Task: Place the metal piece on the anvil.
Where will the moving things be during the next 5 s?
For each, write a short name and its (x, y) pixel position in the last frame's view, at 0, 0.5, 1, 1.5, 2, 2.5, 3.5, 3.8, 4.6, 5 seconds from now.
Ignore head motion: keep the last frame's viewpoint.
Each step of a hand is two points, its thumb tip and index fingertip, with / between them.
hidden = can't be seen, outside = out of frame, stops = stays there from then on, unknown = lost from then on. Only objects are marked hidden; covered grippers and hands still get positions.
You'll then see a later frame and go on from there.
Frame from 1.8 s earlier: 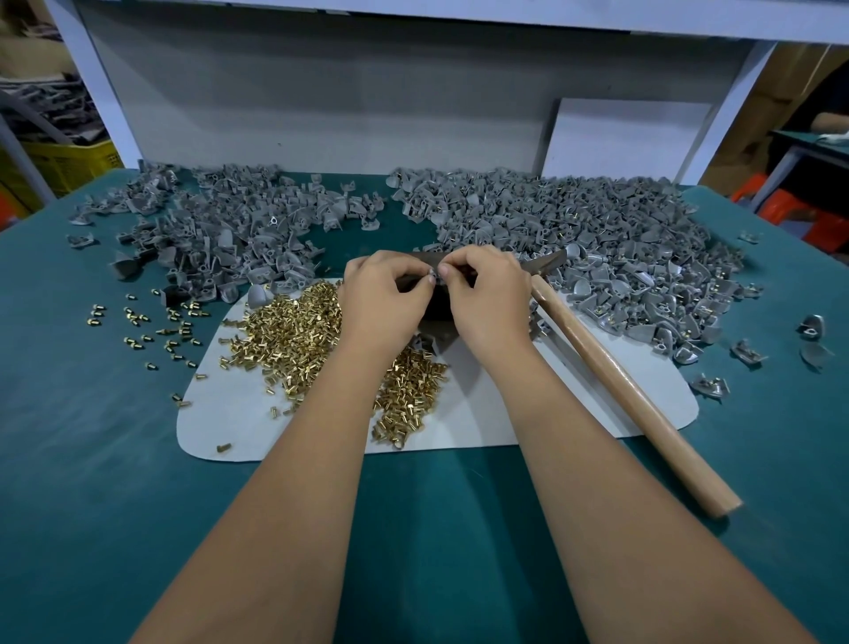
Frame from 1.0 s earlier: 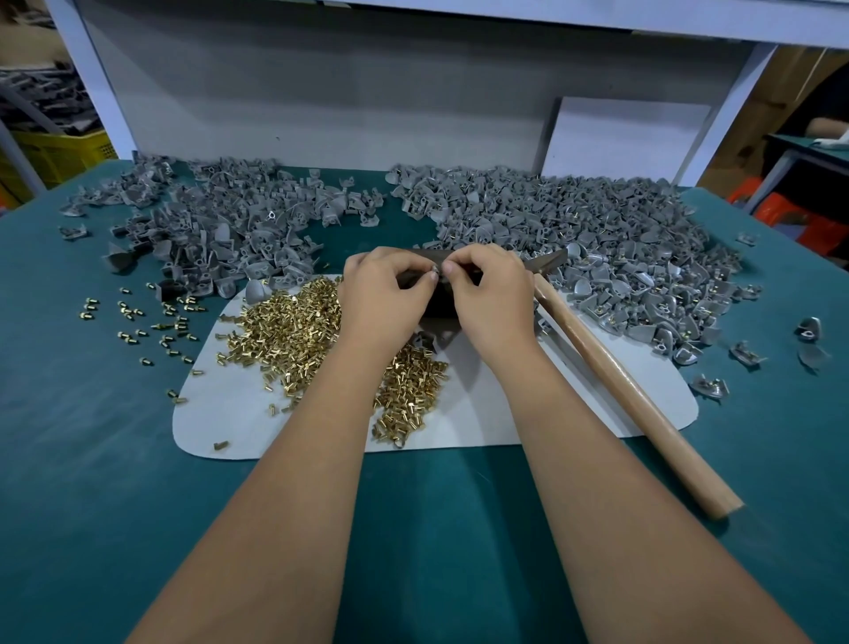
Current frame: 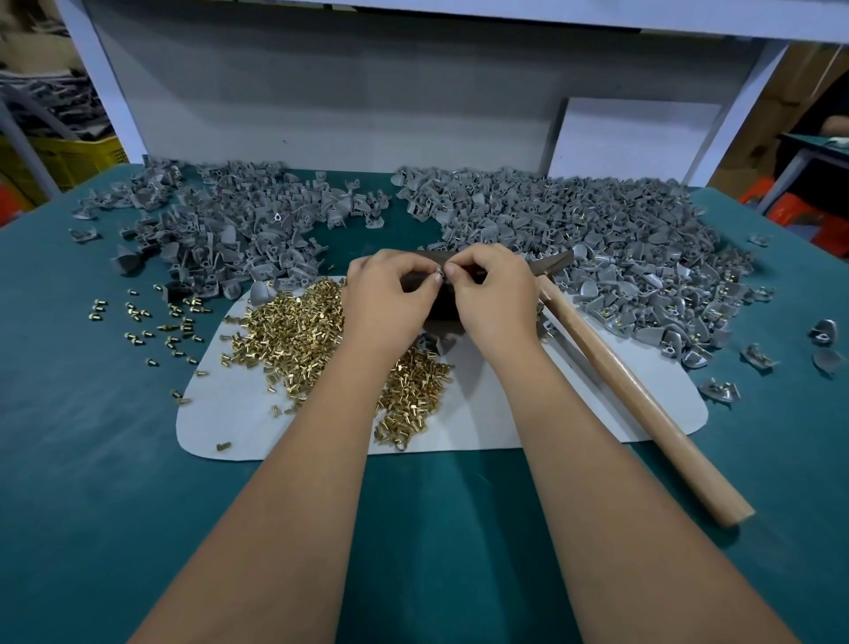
right hand: (448, 263)/(443, 266) (462, 252)/(444, 257) (451, 261)/(445, 266) (451, 264)/(444, 268) (470, 257)/(452, 249) (452, 263)/(445, 265) (455, 263)/(448, 267) (464, 262)/(450, 264) (448, 265)/(444, 267) (450, 263)/(446, 266)

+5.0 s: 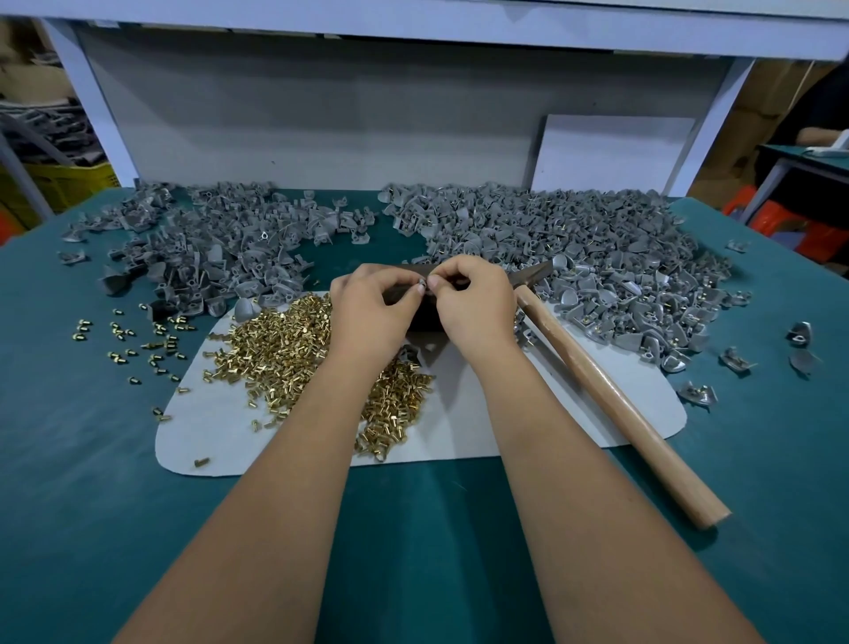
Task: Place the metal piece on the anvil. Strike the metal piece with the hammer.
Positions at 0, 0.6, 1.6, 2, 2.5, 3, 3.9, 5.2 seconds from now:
wooden-handled hammer: (604, 389) (604, 389) (592, 356) (576, 343) (561, 341) (559, 341) (560, 338) (551, 366)
right hand: (430, 275)/(426, 278) (457, 262)/(445, 245) (554, 313)/(570, 301) (525, 290)/(503, 217) (510, 296)/(487, 231) (505, 318)/(481, 241) (507, 312)/(489, 230) (497, 318)/(476, 238)

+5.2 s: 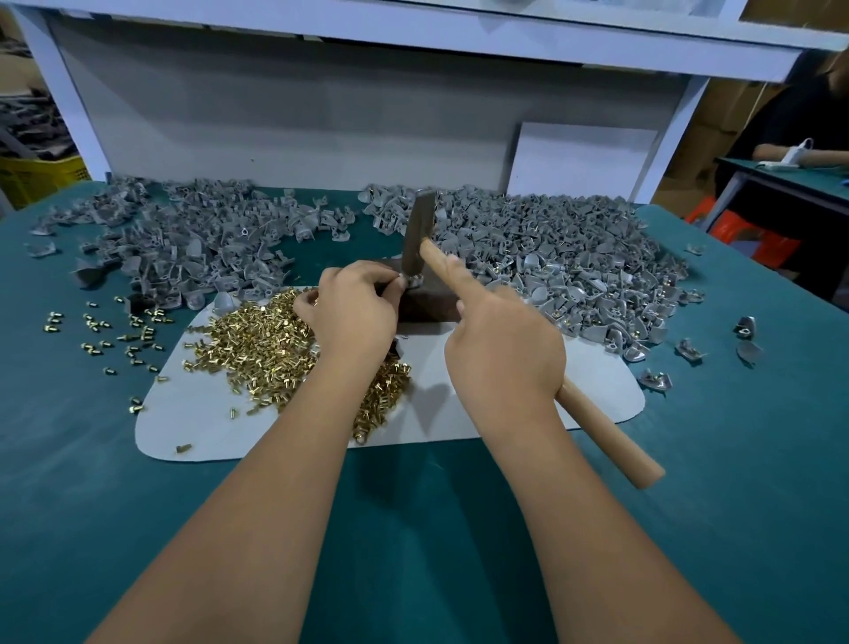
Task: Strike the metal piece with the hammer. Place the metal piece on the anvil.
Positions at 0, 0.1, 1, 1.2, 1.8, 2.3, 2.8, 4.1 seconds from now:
wooden-handled hammer: (520, 349) (520, 341) (572, 367) (569, 377) stops
left hand: (396, 272)/(399, 276) (395, 272)/(400, 276) (399, 265)/(405, 274) (411, 267)/(416, 269) (387, 259)/(396, 263) (250, 293)/(254, 259) (220, 306)/(245, 281) (378, 284)/(396, 273)
right hand: (472, 309)/(452, 233) (475, 302)/(460, 227) (533, 321)/(547, 320) (483, 294)/(493, 267) (492, 214)/(554, 173) (367, 308)/(350, 300) (300, 361)/(292, 355) (423, 286)/(413, 274)

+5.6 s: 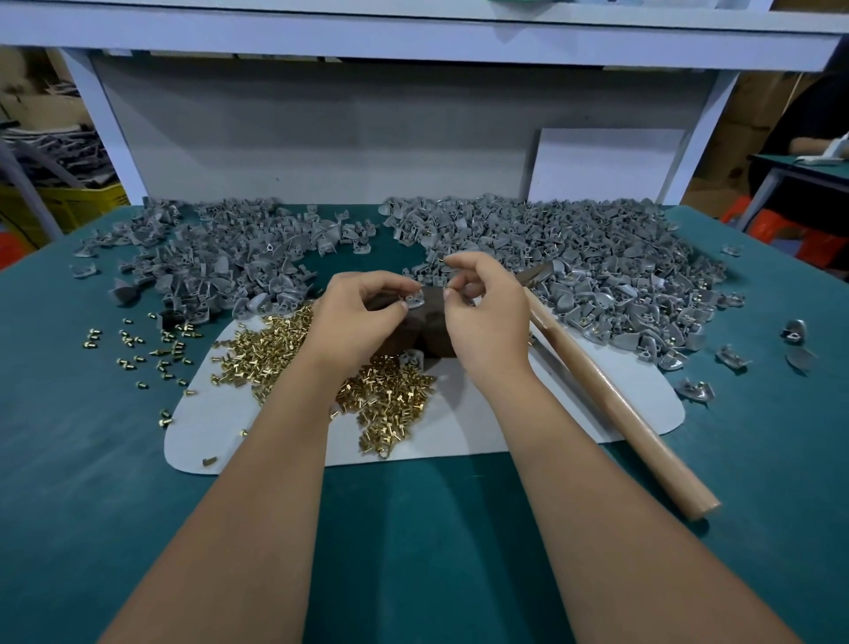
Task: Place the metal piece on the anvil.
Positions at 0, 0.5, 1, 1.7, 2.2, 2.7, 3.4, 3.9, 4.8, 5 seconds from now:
left hand: (403, 303)/(421, 287) (401, 309)/(414, 282) (401, 304)/(417, 262) (410, 314)/(416, 270) (414, 311)/(412, 268) (418, 305)/(415, 267) (416, 310)/(415, 277) (417, 311)/(415, 298) stops
right hand: (452, 295)/(440, 259) (436, 299)/(423, 258) (434, 298)/(419, 260) (432, 295)/(407, 238) (428, 303)/(410, 230) (452, 284)/(435, 269) (419, 291)/(419, 295) stops

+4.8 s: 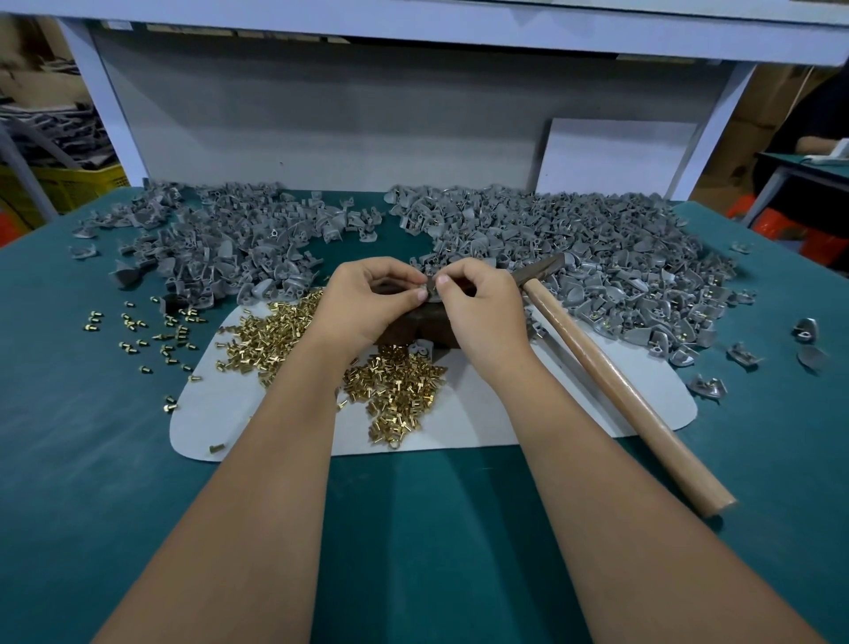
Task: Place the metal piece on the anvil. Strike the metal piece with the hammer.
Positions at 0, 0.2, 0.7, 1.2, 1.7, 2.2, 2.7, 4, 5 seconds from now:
wooden-handled hammer: (610, 381) (610, 381) (610, 381) (610, 381) (612, 373) (597, 320) (581, 325) (566, 327) (598, 374)
left hand: (425, 297)/(426, 283) (426, 297)/(426, 285) (426, 294)/(427, 283) (423, 285)/(424, 272) (422, 277)/(425, 261) (418, 274)/(422, 273) (416, 274)/(422, 274) (414, 271)/(417, 273) (420, 274)/(428, 283)
right hand: (437, 276)/(429, 279) (435, 280)/(430, 284) (433, 277)/(425, 284) (415, 307)/(452, 239) (559, 316)/(585, 313) (546, 280)/(547, 232) (520, 292)/(492, 225) (512, 296)/(494, 215) (552, 324)/(553, 313)

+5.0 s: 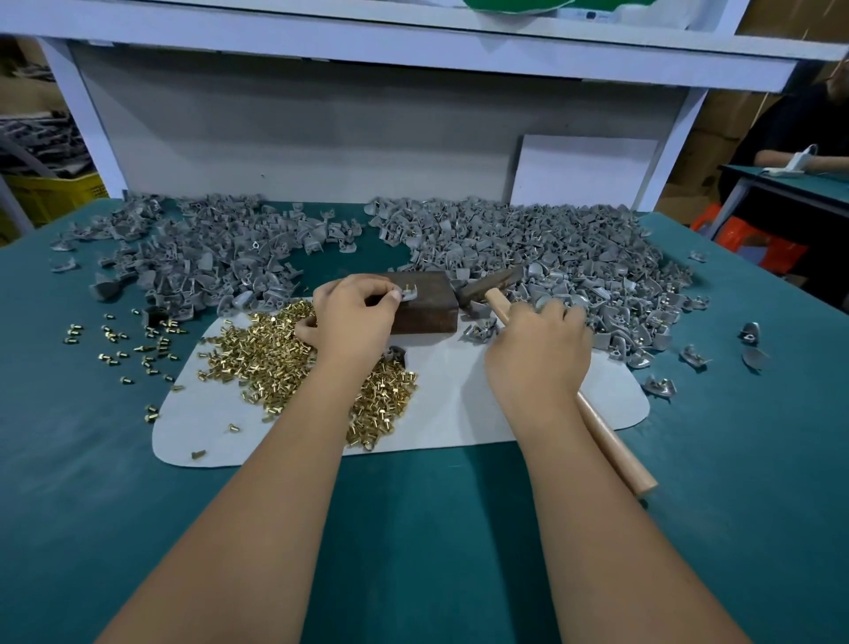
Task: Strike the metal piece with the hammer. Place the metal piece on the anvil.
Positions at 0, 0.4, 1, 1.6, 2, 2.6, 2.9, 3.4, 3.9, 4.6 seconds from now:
small gray metal piece: (407, 292) (430, 296) hidden hidden hidden hidden hidden hidden hidden hidden
small gray metal piece: hidden hidden hidden hidden hidden (321, 263) (392, 289) (393, 294) (403, 297) (402, 299)
left hand: (395, 285)/(403, 293) (421, 291)/(428, 283) (401, 281)/(415, 281) (283, 323)/(276, 288) (265, 309)/(276, 310) (318, 258)/(315, 263) (392, 291)/(392, 288) (363, 282)/(374, 270) (396, 294)/(405, 286) (393, 291)/(398, 289)
right hand: (519, 331)/(520, 320) (431, 301)/(438, 274) (480, 239)/(531, 197) (341, 340)/(329, 317) (316, 364)/(304, 355) (355, 321)/(335, 316) (435, 285)/(432, 271) (441, 292)/(430, 286) (437, 304)/(429, 262) (412, 297)/(409, 236)

